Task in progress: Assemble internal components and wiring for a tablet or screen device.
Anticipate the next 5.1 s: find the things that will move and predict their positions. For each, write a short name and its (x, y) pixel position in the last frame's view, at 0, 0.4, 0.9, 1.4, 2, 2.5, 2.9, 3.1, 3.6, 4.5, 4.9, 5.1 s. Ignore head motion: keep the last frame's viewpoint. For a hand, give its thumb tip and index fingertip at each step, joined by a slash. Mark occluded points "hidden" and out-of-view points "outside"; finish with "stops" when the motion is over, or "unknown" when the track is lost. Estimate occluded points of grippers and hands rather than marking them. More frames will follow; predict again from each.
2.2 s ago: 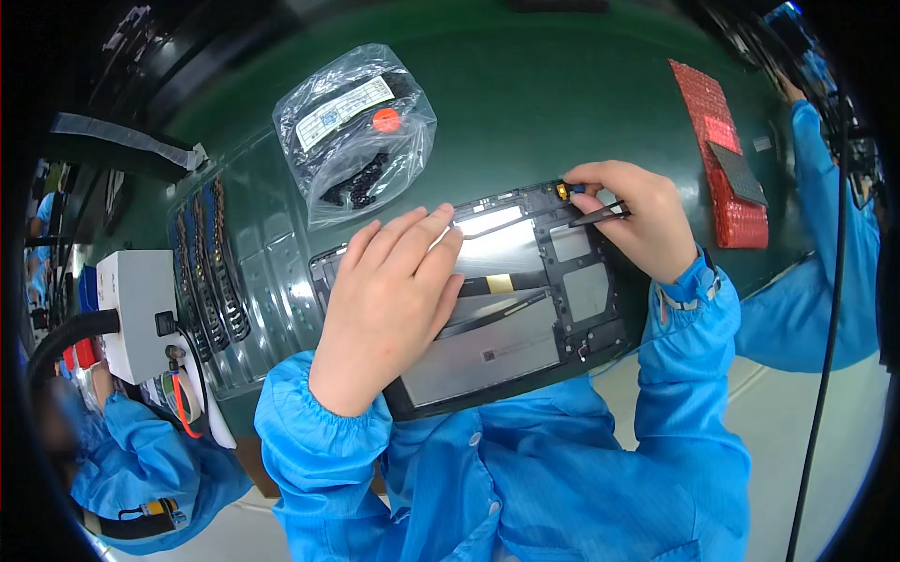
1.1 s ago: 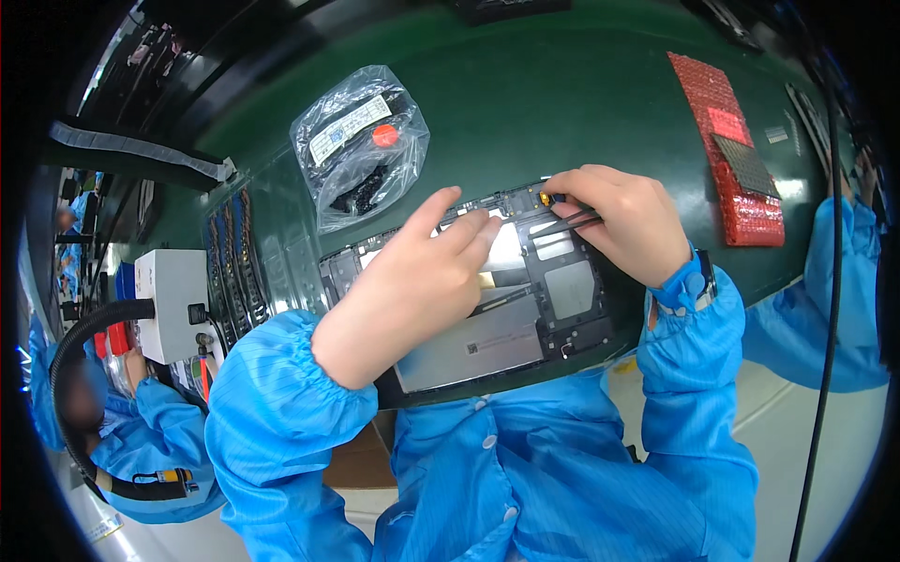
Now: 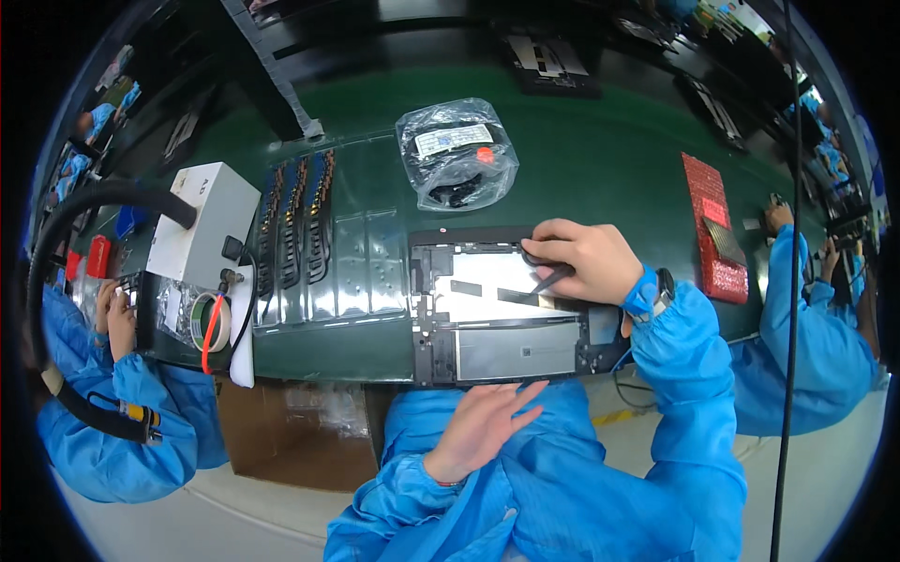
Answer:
open tablet display assembly: (509, 306) (522, 316) (516, 362) (630, 332) (569, 315) (523, 296) (508, 303) (514, 297) (620, 196) (596, 85) (573, 76) (573, 76)
black tweezers: (551, 280) (579, 258) (645, 325) hidden hidden (551, 253) (532, 289) hidden hidden hidden (560, 167) (561, 203)
left hand: (504, 388)/(524, 365) (551, 371)/(543, 335) (560, 419)/(579, 433) (576, 382)/(645, 353) (570, 375)/(632, 352) (577, 334)/(580, 319) (471, 432)/(474, 403) (436, 410)/(420, 383) (580, 341)/(604, 300) (558, 299)/(588, 291) (538, 257)/(563, 248) (534, 234)/(548, 212)
right hand: (547, 272)/(530, 248) (556, 266)/(546, 261) (624, 272)/(623, 223) (631, 265)/(599, 203) (664, 240)/(656, 168) (575, 260)/(543, 218) (558, 294)/(531, 252) (545, 365)/(520, 335) (646, 251)/(635, 222) (596, 112)/(590, 98) (561, 174)/(567, 152) (558, 203)/(560, 179)

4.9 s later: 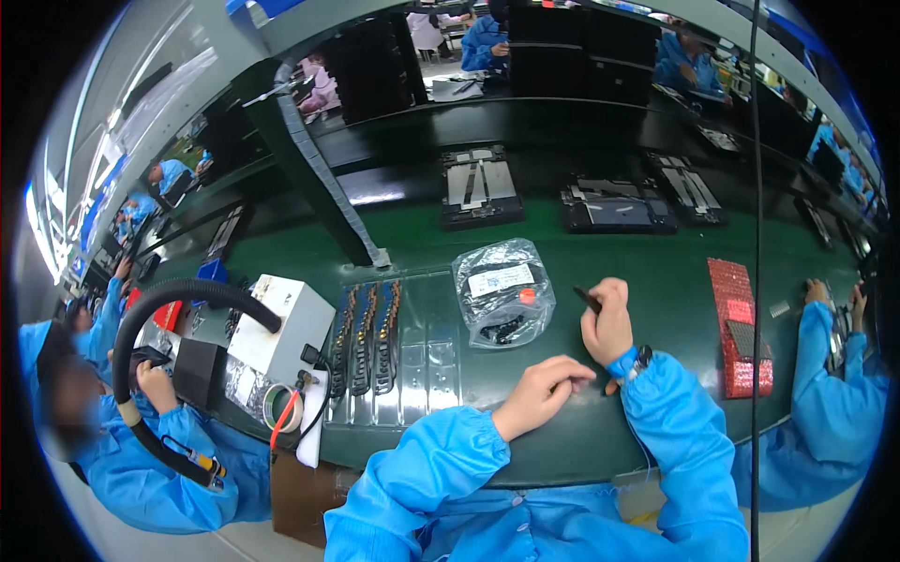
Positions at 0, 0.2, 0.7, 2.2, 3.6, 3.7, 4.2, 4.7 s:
black tweezers: (588, 299) (587, 334) (568, 375) (574, 363) (569, 376) (572, 376) (584, 372) (581, 373)
left hand: (566, 382)/(587, 374) (564, 362)/(576, 343) (564, 386)/(575, 362) (580, 370)/(585, 347) (579, 385)/(574, 341) (580, 385)/(578, 342) (587, 387)/(586, 346) (584, 387)/(578, 337)
right hand: (590, 305)/(593, 286) (586, 333)/(586, 314) (571, 382)/(559, 352) (589, 368)/(589, 356) (578, 388)/(575, 371) stops

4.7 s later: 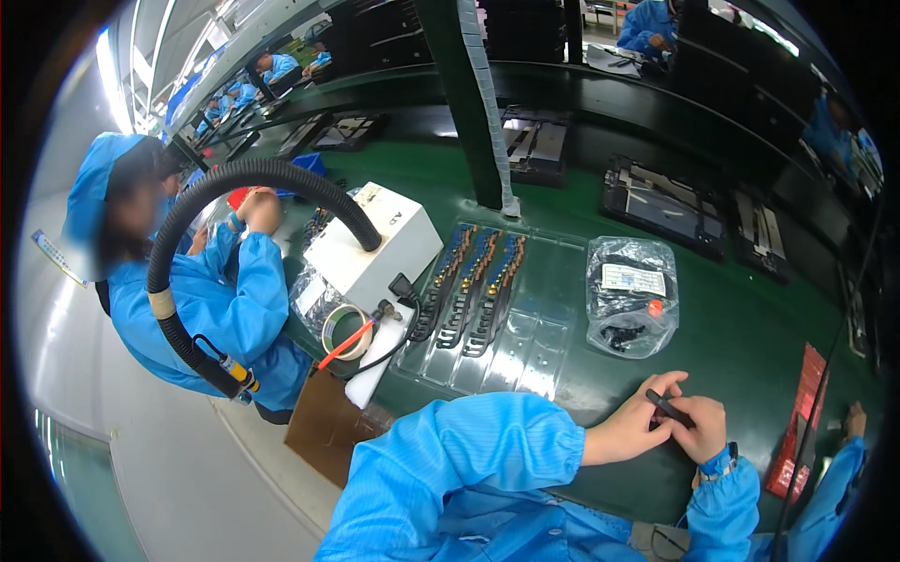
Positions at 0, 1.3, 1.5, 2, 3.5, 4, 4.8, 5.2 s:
open tablet display assembly: (759, 232) (734, 209) (741, 208) (745, 307) (656, 441) (633, 428) stops
black tweezers: (669, 409) hidden hidden hidden (744, 496) (724, 450) (660, 344) (656, 344)
left hand: (667, 425)/(684, 373) (665, 429)/(685, 382) (664, 426)/(684, 380) (660, 447)/(692, 418) (578, 500)/(573, 451) (526, 460)/(548, 432) (598, 325)/(610, 313) (597, 327)/(608, 315)
right hand: (663, 421)/(667, 407) (743, 254)/(745, 225) (748, 252)/(753, 223) (750, 369)/(756, 337) (733, 479)/(732, 472) (754, 468)/(746, 456) (636, 343)/(636, 323) (634, 345)/(634, 328)

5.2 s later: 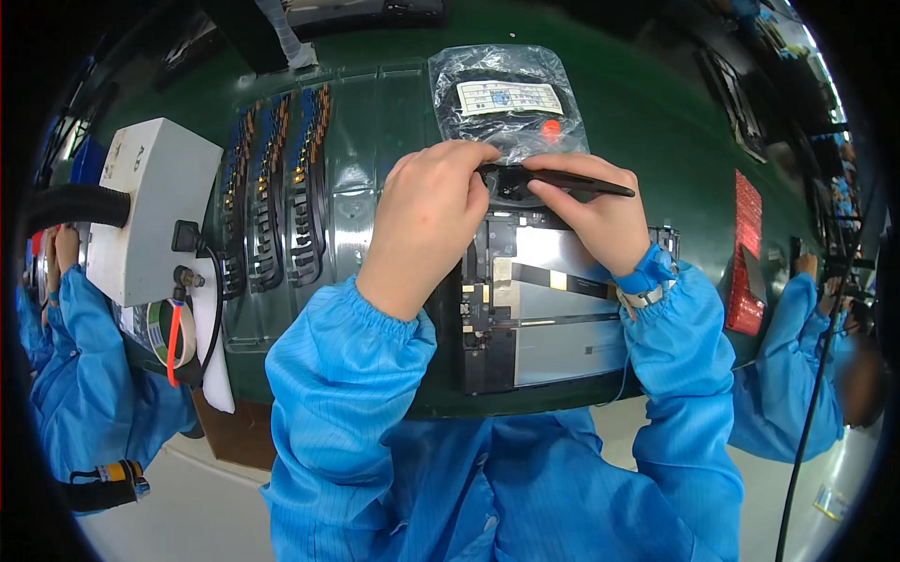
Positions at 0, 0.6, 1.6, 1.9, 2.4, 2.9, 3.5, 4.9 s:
black tweezers: (570, 180) (600, 185) (673, 210) (678, 322) (210, 400) (172, 417) (283, 481) (655, 223)
tiny black component: hidden hidden (589, 183) (359, 306) (176, 429) (160, 425) hidden (576, 217)
left hand: (473, 172)/(485, 152) (473, 172)/(487, 152) (479, 166)/(503, 152) (441, 167)/(487, 142) (180, 434)/(177, 402) (170, 447)/(161, 424) (191, 456)/(175, 423) (567, 244)/(579, 196)
right hand: (536, 185)/(530, 162) (564, 192)/(557, 173) (633, 210)/(626, 181) (700, 323)/(681, 293) (188, 413)/(180, 413) (164, 416)/(159, 418) (274, 489)/(254, 483) (621, 226)/(618, 211)

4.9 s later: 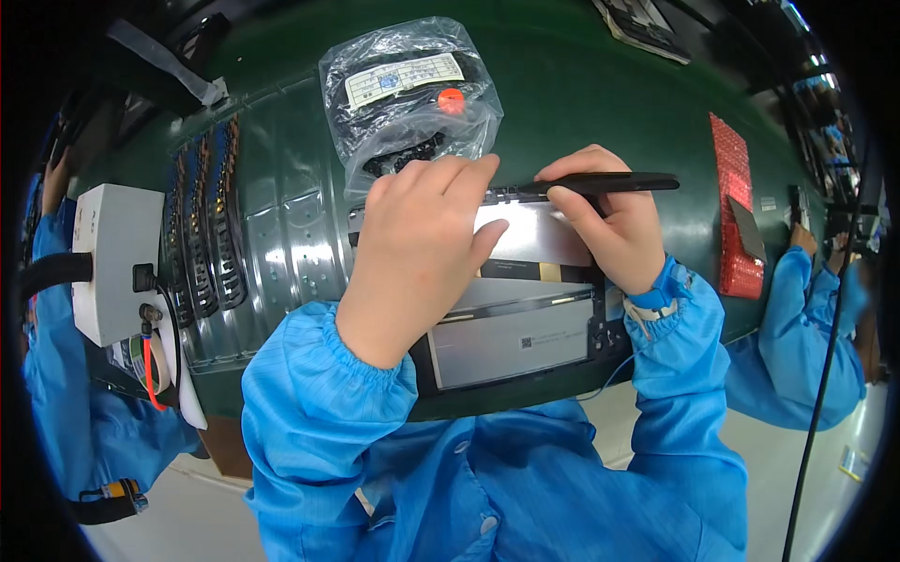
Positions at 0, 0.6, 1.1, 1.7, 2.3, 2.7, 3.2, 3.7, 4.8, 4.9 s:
black tweezers: (598, 183) (594, 185) (614, 178) (642, 168) (590, 174) (574, 176) (568, 182) (566, 183) (557, 412) (573, 401)
black flex cable with gold connector: hidden hidden hidden hidden hidden hidden hidden hidden (432, 404) (485, 402)
thin tan backing strip: hidden hidden hidden hidden hidden hidden hidden hidden (433, 348) (485, 363)
left hand: (490, 224)/(493, 166) (489, 222)/(491, 167) (488, 220)/(493, 167) (480, 223)/(490, 172) (226, 188)/(216, 150) (220, 197)/(220, 186) (219, 193)/(216, 181) (211, 206)/(204, 194) (390, 460)/(402, 464) (447, 472)/(467, 474)

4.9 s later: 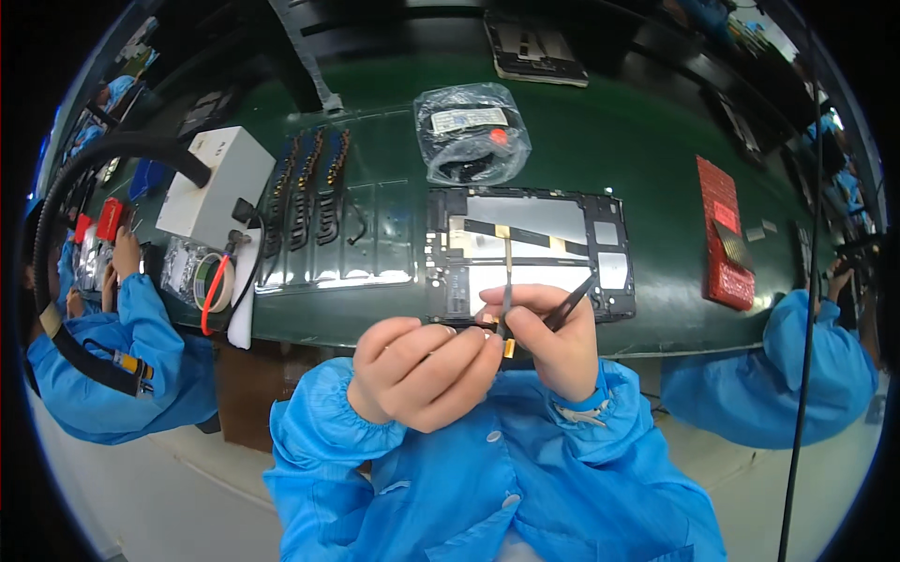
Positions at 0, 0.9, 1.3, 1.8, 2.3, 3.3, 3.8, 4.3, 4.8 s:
black tweezers: (568, 303) (511, 374) (498, 381) (525, 351) (522, 386) (568, 397) (626, 383) (665, 345) (548, 223)
black flex cable with gold connector: (506, 288) (535, 289) (472, 302) (479, 299) (473, 327) (518, 303) (567, 312) (605, 308) (537, 194)
thin tan backing strip: (508, 256) (531, 293) (375, 357) (281, 393) hidden hidden hidden hidden hidden
left hand: (472, 348)/(488, 337) (484, 322)/(503, 302) (428, 314)/(446, 303) (260, 397)/(255, 393) (433, 297)/(425, 262) (497, 312)/(491, 299) (373, 187)/(374, 180) (368, 191)/(372, 179) (523, 181)/(534, 172)
right hand: (506, 312)/(485, 294) (518, 341)/(512, 311) (504, 351)/(489, 311) (486, 348)/(472, 308) (481, 380)/(468, 344) (500, 337)/(514, 311) (554, 329)/(568, 310) (620, 298)/(626, 286) (559, 206)/(548, 193)

